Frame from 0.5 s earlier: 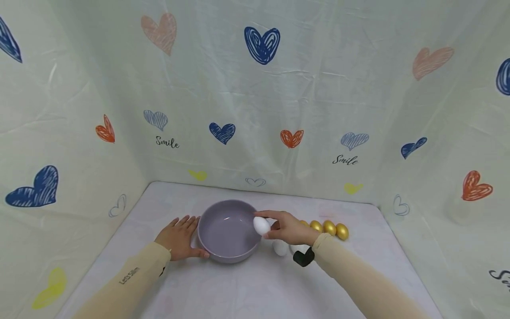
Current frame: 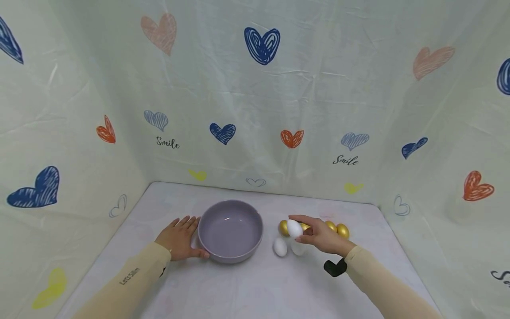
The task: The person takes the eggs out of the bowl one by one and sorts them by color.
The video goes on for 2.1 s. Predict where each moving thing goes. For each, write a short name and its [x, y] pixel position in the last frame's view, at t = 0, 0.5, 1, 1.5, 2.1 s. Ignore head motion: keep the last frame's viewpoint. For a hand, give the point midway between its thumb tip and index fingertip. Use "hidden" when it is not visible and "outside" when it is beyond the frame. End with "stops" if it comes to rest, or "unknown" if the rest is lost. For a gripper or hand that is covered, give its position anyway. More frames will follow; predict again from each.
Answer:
white egg: [295, 229] [314, 239] [315, 245] [315, 247] hidden
right hand: [290, 231] [312, 240] [311, 246] [311, 248] unknown

